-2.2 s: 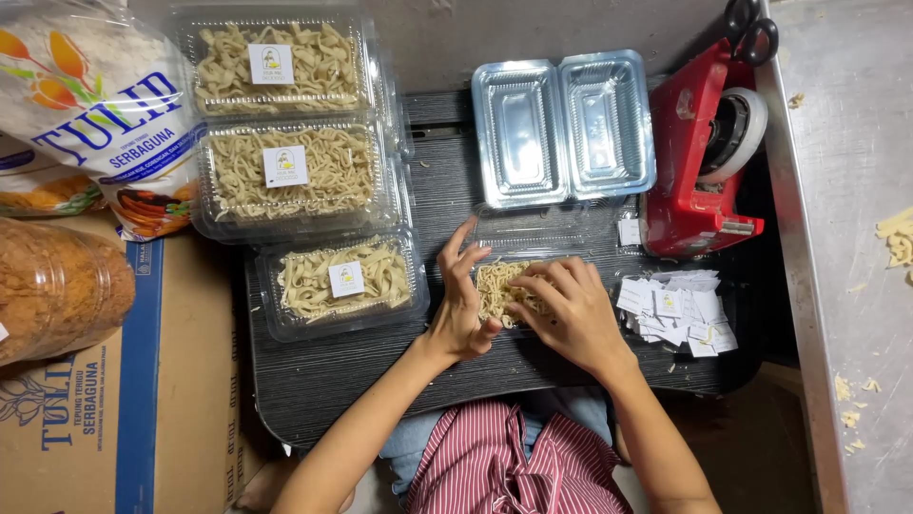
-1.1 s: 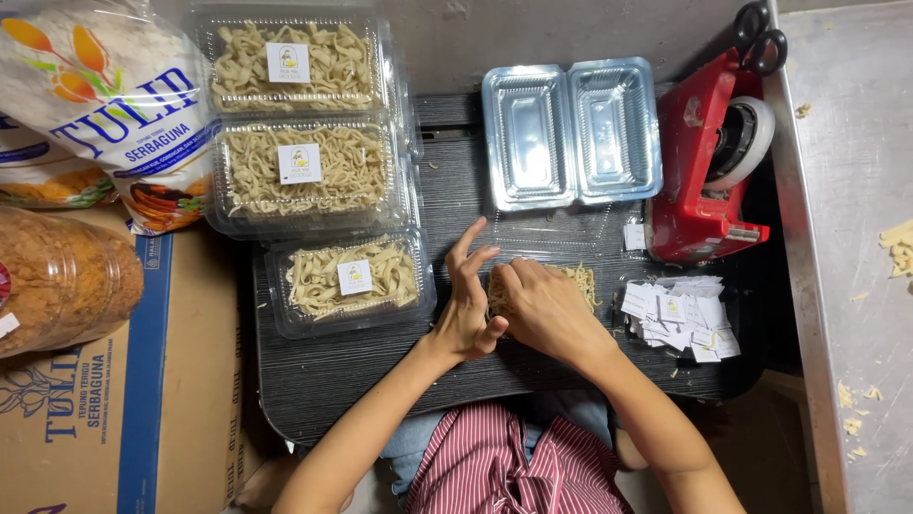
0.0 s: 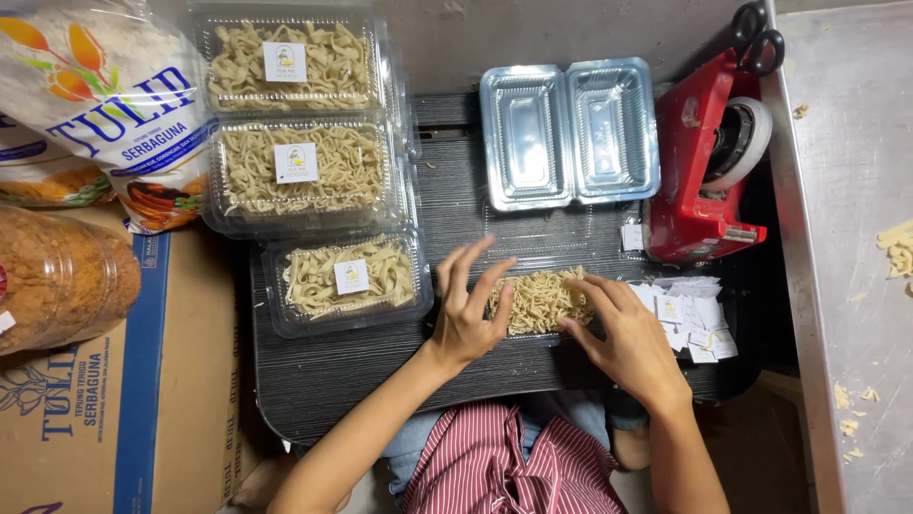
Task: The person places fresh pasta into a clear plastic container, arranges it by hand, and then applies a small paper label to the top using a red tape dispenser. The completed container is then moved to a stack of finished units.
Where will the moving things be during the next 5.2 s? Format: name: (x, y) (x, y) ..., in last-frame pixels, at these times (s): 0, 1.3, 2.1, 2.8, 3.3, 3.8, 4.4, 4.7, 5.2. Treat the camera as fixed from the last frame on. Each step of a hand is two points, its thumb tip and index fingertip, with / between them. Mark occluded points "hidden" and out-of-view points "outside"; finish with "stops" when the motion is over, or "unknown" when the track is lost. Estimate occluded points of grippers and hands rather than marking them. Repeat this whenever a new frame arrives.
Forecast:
clear plastic clamshell container of thin noodles: (541, 300) (546, 299) (548, 300) (548, 299) (544, 301) (549, 301) (548, 304) (549, 303) (557, 274)
left hand: (507, 278)/(515, 263) (531, 322)/(542, 286) (537, 315)/(548, 287) (528, 304)/(537, 285) (456, 311)/(466, 277) (519, 308)/(521, 284) (510, 286)/(501, 268) (498, 273)/(511, 267) (489, 236)/(507, 227)
right hand: (565, 322)/(567, 284) (558, 323)/(557, 281) (568, 306)/(563, 288) (568, 304)/(565, 299) (570, 310)/(547, 306) (584, 316)/(572, 295) (549, 324)/(557, 281) (555, 328)/(561, 289) (444, 427)/(437, 379)

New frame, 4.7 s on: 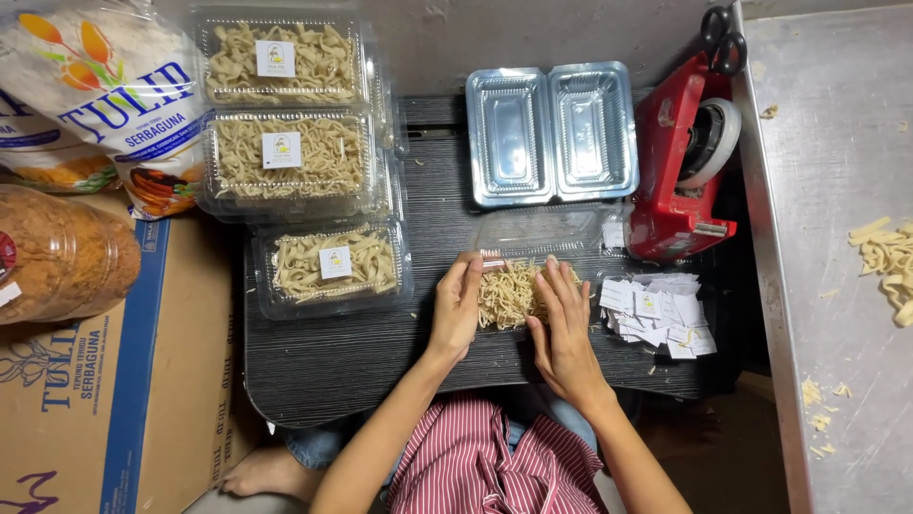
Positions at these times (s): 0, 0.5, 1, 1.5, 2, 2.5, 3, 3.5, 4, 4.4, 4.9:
clear plastic clamshell container of thin noodles: (524, 291) (527, 260) (488, 253) (450, 315) (450, 323) (479, 311) (505, 292) (520, 284) (528, 287) (538, 288) (540, 288)
left hand: (476, 263)/(489, 258) (461, 223)/(480, 216) (406, 212)/(429, 206) (365, 278)/(392, 274) (381, 287)/(408, 286) (431, 280)/(451, 277) (464, 265)/(467, 259) (464, 264)/(473, 250) (476, 266)/(475, 241) (497, 266)/(474, 233) (499, 269)/(468, 230)
right hand: (529, 316)/(533, 276) (419, 409)/(415, 365) (491, 321)/(507, 290) (493, 271)/(508, 229) (546, 272)/(529, 232) (560, 280)/(551, 274) (552, 308)/(535, 282) (531, 307)/(519, 277) (698, 349)/(718, 334) (695, 341)/(704, 328) (687, 336)/(700, 323)

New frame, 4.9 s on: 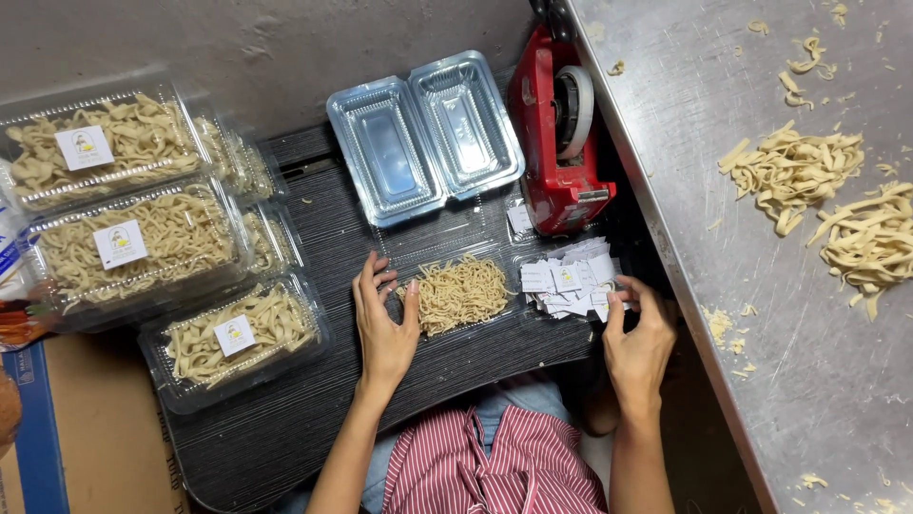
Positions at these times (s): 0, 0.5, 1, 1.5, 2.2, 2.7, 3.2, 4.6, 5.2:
clear plastic clamshell container of thin noodles: (459, 293) (458, 291) (450, 295) (447, 293) (454, 291) (446, 292) (443, 293) (439, 298) (438, 300)
left hand: (413, 286)/(371, 256) (461, 308)/(444, 285) (412, 316)/(419, 302) (441, 312)/(434, 273) (449, 315)/(437, 274) (434, 316)/(437, 288) (421, 313)/(430, 294) (396, 278)/(375, 257) (399, 278)/(378, 257)
right hand: (612, 297)/(619, 282) (501, 294)/(482, 285) (485, 287)/(476, 275) (461, 311)/(451, 283) (459, 312)/(453, 267) (467, 309)/(454, 285) (472, 294)/(462, 287) (441, 276)/(448, 250) (429, 274)/(424, 266)

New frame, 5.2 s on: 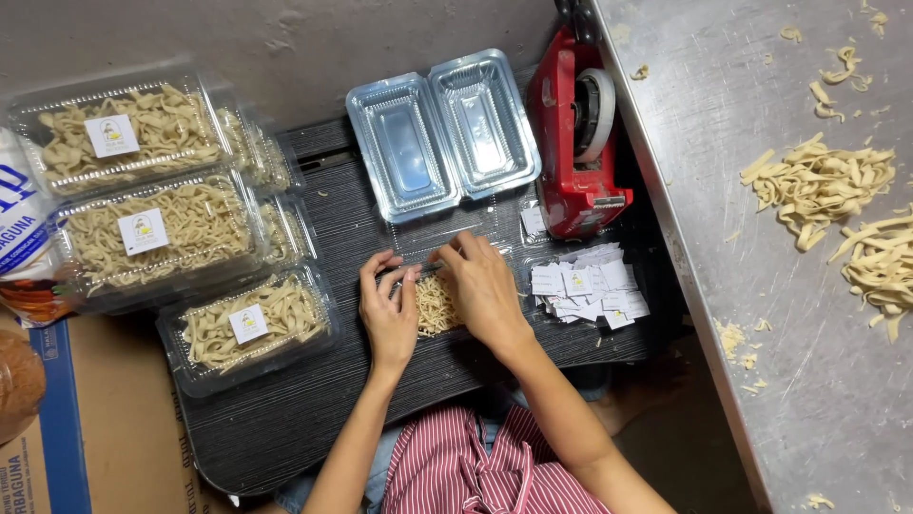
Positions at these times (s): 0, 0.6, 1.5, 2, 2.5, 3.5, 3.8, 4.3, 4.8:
right hand: (441, 273)/(437, 265) (446, 276)/(450, 268) (461, 306)/(465, 278) (457, 315)/(464, 281) (433, 321)/(420, 303) (467, 303)/(464, 288) (469, 299)/(469, 289) (466, 307)/(464, 292) (469, 301)/(462, 293)

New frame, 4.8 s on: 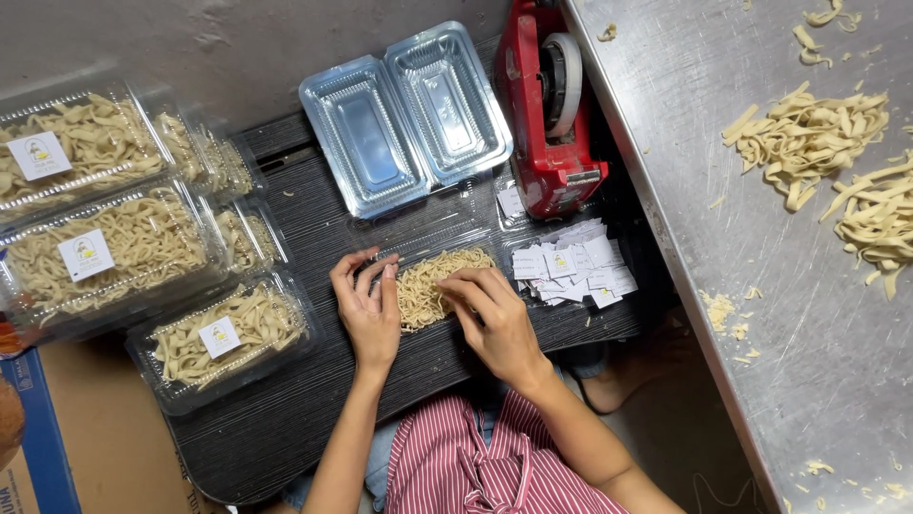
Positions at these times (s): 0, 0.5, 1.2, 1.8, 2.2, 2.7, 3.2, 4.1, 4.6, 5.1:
left hand: (389, 272)/(365, 258) (384, 270)/(341, 247) (399, 275)/(359, 247) (411, 283)/(379, 245) (413, 285)/(381, 247) (415, 283)/(383, 246) (416, 281)/(387, 246) (395, 272)/(331, 252) (404, 300)/(376, 264) (406, 302)/(375, 266)
right hand: (445, 295)/(437, 287) (465, 283)/(460, 268) (462, 266)/(466, 238) (428, 307)/(417, 260) (427, 311)/(415, 262) (429, 303)/(421, 252) (483, 212)/(492, 175) (589, 192)/(597, 160) (578, 177)/(579, 148) (579, 160)/(591, 138)

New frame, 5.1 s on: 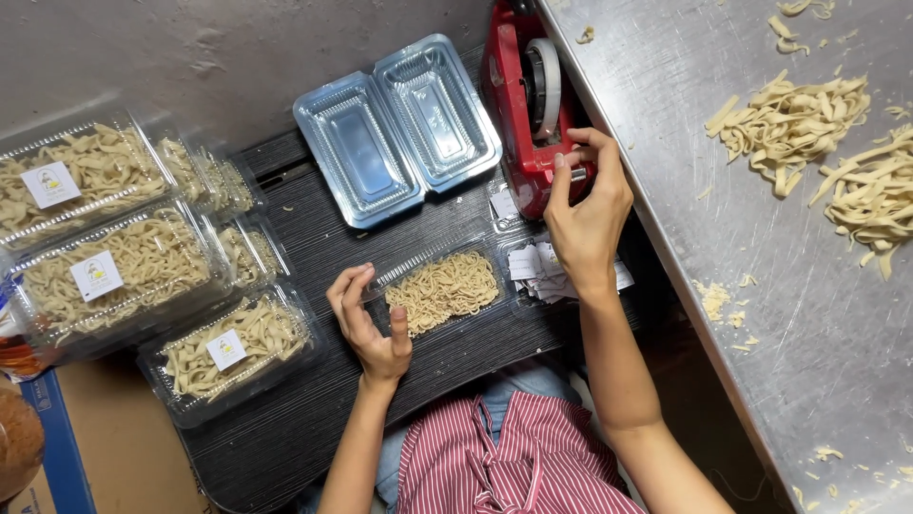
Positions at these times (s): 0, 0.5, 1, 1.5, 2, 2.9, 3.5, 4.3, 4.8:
piece of clear adhesive tape: (558, 154) (557, 155) (557, 165) (566, 166) (570, 171) (568, 183) (581, 187) (556, 192) (522, 301)
left hand: (401, 305)/(370, 271) (403, 306)/(369, 272) (405, 305)/(369, 272) (405, 305)/(370, 272) (406, 305)/(369, 273) (407, 304)/(370, 273) (407, 305)/(372, 272) (407, 306)/(371, 273) (445, 369)/(428, 327)
right hand: (561, 157)/(572, 134) (559, 158)/(567, 141) (558, 168)/(581, 129) (571, 166)/(583, 155) (575, 172)/(584, 178) (559, 179)/(566, 185) (591, 188)/(570, 189) (552, 196)/(554, 193) (522, 300)/(516, 304)

